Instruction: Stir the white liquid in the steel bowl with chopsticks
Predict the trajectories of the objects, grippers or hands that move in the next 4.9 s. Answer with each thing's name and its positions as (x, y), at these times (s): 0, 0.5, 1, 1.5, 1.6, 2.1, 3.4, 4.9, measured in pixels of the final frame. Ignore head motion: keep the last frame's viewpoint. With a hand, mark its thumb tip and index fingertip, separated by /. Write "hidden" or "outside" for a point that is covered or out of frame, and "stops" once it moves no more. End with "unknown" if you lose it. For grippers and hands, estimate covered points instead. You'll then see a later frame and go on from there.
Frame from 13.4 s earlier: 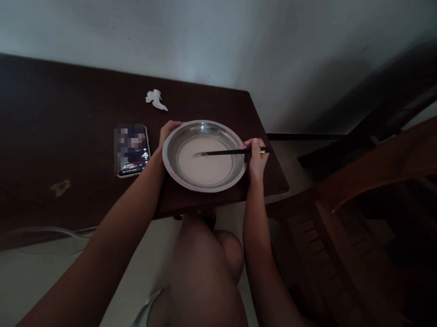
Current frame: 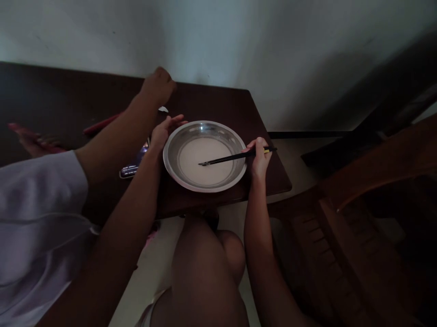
left hand: (170, 115)/(180, 118) (184, 123)/(188, 127) stops

